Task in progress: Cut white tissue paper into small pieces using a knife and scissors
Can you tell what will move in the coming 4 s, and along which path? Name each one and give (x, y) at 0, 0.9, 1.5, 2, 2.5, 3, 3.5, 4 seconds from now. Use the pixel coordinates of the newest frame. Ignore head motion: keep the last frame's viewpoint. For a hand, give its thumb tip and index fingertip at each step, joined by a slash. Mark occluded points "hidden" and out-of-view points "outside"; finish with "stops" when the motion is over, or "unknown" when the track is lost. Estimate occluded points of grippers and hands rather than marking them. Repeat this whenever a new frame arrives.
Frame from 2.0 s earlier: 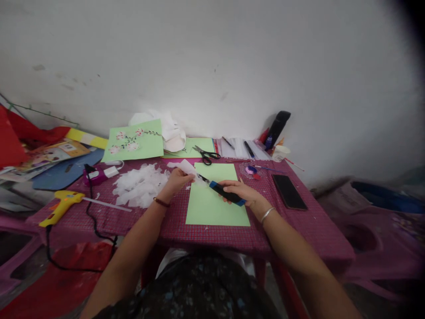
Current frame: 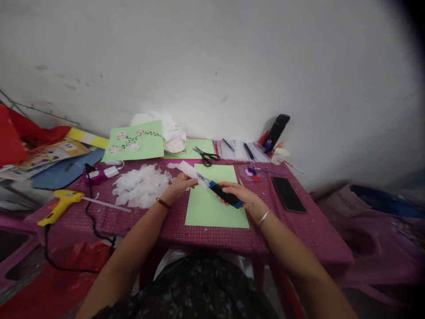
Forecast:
white tissue paper strip: (190, 171) (191, 172) (190, 175) (190, 172) (193, 179) (195, 181) (197, 179) (198, 176)
left hand: (199, 181)/(199, 183) (196, 185)/(197, 187) (199, 187)/(196, 189) (198, 177)/(199, 178) (199, 186)/(197, 184) (204, 189)/(205, 182) unknown

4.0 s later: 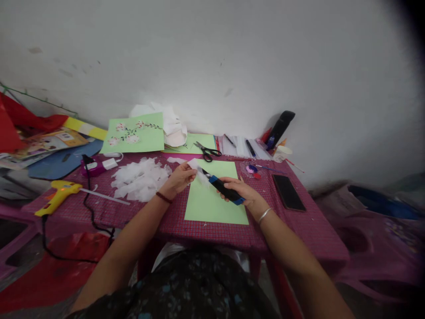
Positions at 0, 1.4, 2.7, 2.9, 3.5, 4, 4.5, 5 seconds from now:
blue and black utility knife: (222, 187) (221, 190) (221, 189) (224, 185) (229, 182) (233, 185) stops
white tissue paper strip: (199, 171) (199, 179) (199, 185) (200, 185) (191, 174) (173, 154) (173, 149) (175, 149)
left hand: (199, 172)/(191, 170) (201, 179)/(196, 183) (197, 184)/(190, 187) (197, 183)/(192, 185) (194, 174)/(193, 170) (177, 151)/(176, 145) (174, 151)/(171, 138) (179, 144)/(174, 130)
right hand: (223, 186)/(216, 182) (222, 189)/(214, 185) (223, 189)/(216, 185) (225, 185)/(218, 181) (230, 180)/(227, 173) (212, 158)/(211, 152) (209, 155)/(212, 150) (218, 161)/(217, 153)

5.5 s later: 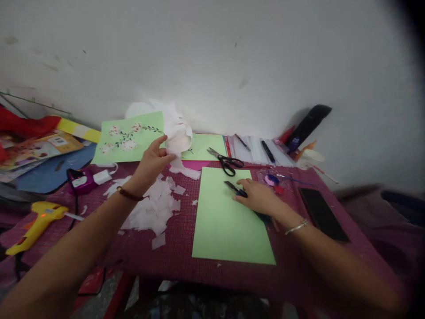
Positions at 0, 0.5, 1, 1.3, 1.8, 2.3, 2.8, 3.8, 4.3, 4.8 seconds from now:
blue and black utility knife: (248, 200) (238, 198) (224, 182) (215, 183) (207, 168) (211, 172) (213, 182) (227, 205) (226, 224) (226, 223)
white tissue paper strip: (176, 162) (198, 169) (202, 177) (197, 179) (191, 172) (193, 181) (200, 192) (192, 185) (195, 186) (197, 197)
left hand: (177, 156)/(170, 137) (197, 176)/(194, 155) (199, 183)/(201, 164) (194, 180)/(192, 163) (187, 169)/(189, 168) (199, 177)/(194, 183) (204, 184)/(200, 190) (194, 181)/(196, 183) (198, 186)/(198, 190) (201, 197)/(203, 197)
right hand: (235, 195)/(236, 184) (229, 186)/(226, 181) (209, 177)/(208, 167) (204, 181)/(205, 180) (198, 166)/(200, 166) (201, 169)/(204, 169) (207, 184)/(205, 179) (222, 206)/(224, 206) (219, 224)/(224, 226) (220, 223)/(224, 225)

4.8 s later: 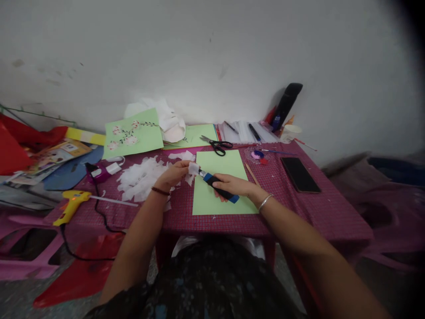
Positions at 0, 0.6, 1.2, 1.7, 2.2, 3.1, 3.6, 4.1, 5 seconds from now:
white tissue paper strip: (192, 171) (194, 175) (193, 176) (197, 171) (197, 169) (198, 166) (199, 167) (199, 169) (198, 171)
left hand: (195, 170)/(197, 171) (197, 177)/(200, 176) (185, 157)/(193, 170) (200, 178)/(203, 169) (201, 168)/(201, 175) (200, 168)/(198, 175) (199, 173)/(200, 171) stops

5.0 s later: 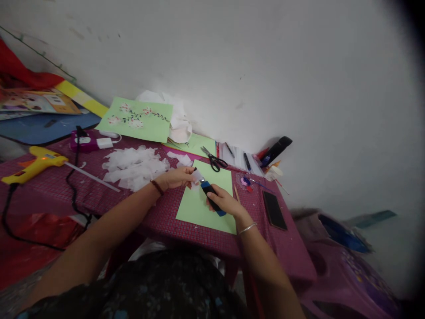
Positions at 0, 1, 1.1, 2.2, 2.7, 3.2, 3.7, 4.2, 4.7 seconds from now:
white tissue paper strip: (196, 177) (196, 177) (196, 177) (190, 178) (190, 178) (189, 182) (180, 171) (182, 165) (190, 174)
left hand: (198, 181)/(199, 178) (200, 178)/(196, 181) (200, 177)/(195, 181) (194, 178)/(187, 183) (197, 180)/(189, 181) (196, 186)/(191, 188) (186, 169)/(181, 170) (181, 159)/(185, 156) (196, 170)/(192, 171)

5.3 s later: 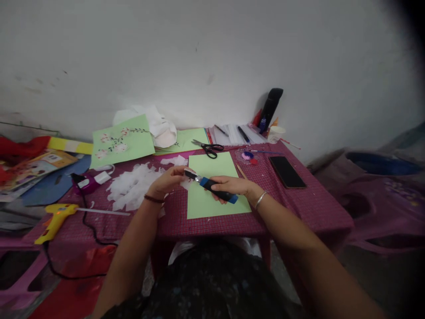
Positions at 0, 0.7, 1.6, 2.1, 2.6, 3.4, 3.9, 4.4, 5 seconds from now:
white tissue paper strip: (187, 181) (188, 176) (185, 177) (186, 176) (189, 179) (181, 168) (179, 164) (185, 167) (188, 172)
left hand: (188, 177)/(193, 174) (193, 175)/(191, 178) (190, 177)/(183, 183) (191, 178)/(186, 182) (193, 183)/(195, 181) (185, 169)/(183, 169) (180, 166)/(177, 151) (186, 168)/(185, 158) (189, 173)/(190, 160)
right hand: (209, 189)/(208, 190) (209, 186)/(213, 188) (212, 189)/(216, 190) (211, 189)/(217, 190) (210, 190)/(214, 191) (213, 184)/(216, 185) (212, 184)/(216, 185) (208, 188)/(210, 188) (209, 188)/(211, 189)

